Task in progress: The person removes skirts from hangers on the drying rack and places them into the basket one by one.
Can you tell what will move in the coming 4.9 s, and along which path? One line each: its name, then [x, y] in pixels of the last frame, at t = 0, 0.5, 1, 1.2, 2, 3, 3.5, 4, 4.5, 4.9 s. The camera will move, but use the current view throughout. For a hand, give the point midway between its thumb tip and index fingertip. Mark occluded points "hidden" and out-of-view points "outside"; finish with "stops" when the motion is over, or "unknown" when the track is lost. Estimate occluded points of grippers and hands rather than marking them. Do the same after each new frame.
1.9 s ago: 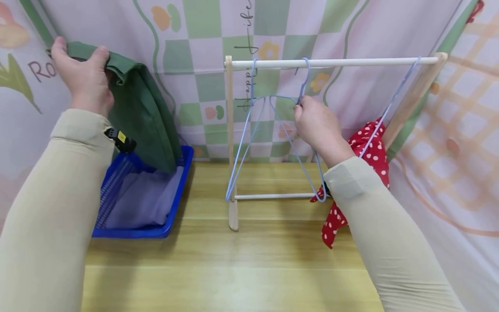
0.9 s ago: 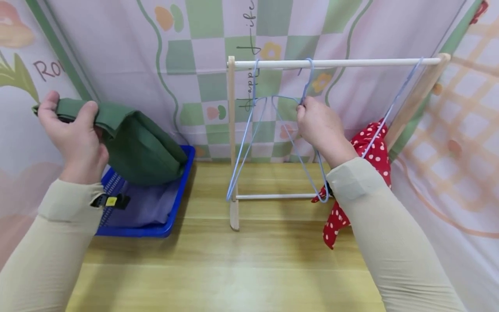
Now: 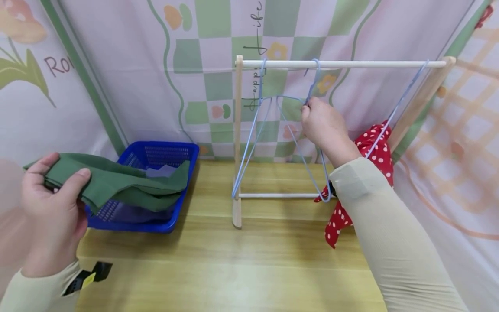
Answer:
green skirt: [117, 182] [118, 198] [130, 196] [137, 195] [153, 191] [159, 195] [160, 195] [161, 195] [163, 193] [159, 186]
left hand: [84, 161] [89, 184] [96, 174] [99, 170] [141, 154] [160, 169] [162, 172] [164, 174] [169, 176] [176, 191]

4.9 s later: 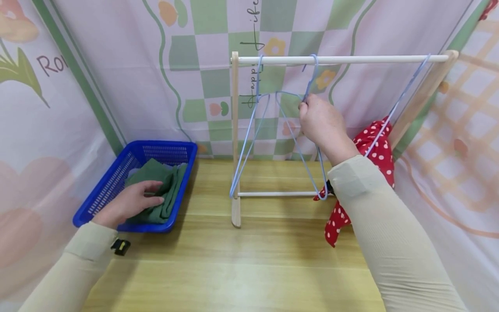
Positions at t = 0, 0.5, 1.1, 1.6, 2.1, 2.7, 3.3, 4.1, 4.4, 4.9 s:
green skirt: [156, 186] [152, 183] [154, 179] [143, 190] stops
left hand: [174, 190] [178, 200] [177, 190] [179, 168] [191, 153] [205, 144] [212, 139] [227, 132] [235, 130] [244, 123]

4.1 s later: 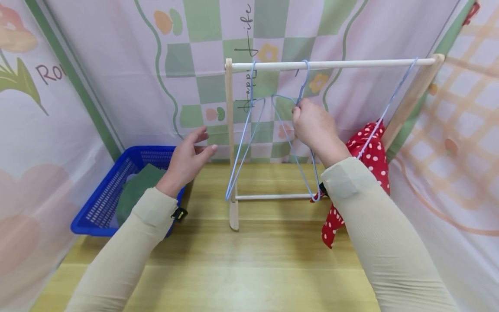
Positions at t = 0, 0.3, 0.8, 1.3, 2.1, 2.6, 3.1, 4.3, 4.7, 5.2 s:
red polka-dot skirt: [368, 154] [368, 154] [368, 154] [368, 154] [368, 154] [368, 154] [368, 154] [355, 182] [355, 180] [350, 178]
light blue wire hanger: [297, 140] [298, 140] [299, 141] [299, 141] [303, 141] stops
left hand: [222, 136] [231, 134] [239, 127] [247, 128] [249, 133] stops
right hand: [306, 110] [307, 110] [307, 110] [308, 111] [312, 105] [325, 100] [368, 89] [395, 112] [394, 111] unknown

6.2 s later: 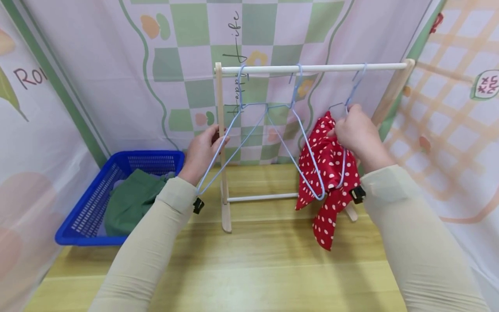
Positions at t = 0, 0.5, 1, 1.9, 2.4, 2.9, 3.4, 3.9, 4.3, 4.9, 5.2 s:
red polka-dot skirt: [326, 173] [322, 174] [312, 174] [305, 174] [302, 175] [302, 175] stops
light blue wire hanger: [342, 117] [336, 116] [327, 117] [316, 116] [313, 116] stops
right hand: [358, 111] [353, 109] [344, 108] [331, 110] [328, 110] [326, 110] [324, 105] stops

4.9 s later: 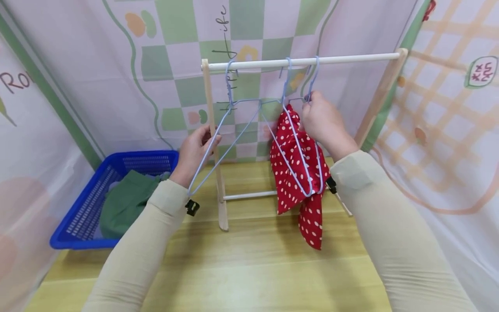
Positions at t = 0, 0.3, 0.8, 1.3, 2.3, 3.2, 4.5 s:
left hand: [231, 133] [225, 136] [222, 154] [227, 168] [256, 175] [273, 172] [284, 178]

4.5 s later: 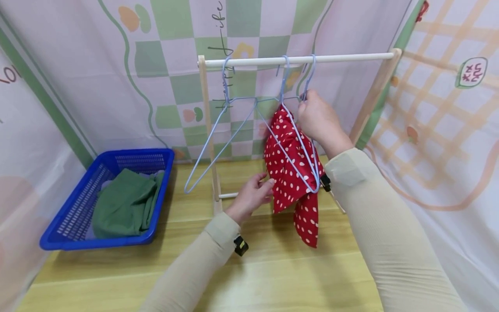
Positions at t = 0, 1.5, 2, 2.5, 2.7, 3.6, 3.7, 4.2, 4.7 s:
left hand: [280, 176] [278, 180] [275, 177] [272, 179] [272, 179] [270, 177] [270, 177] [266, 173] [265, 174]

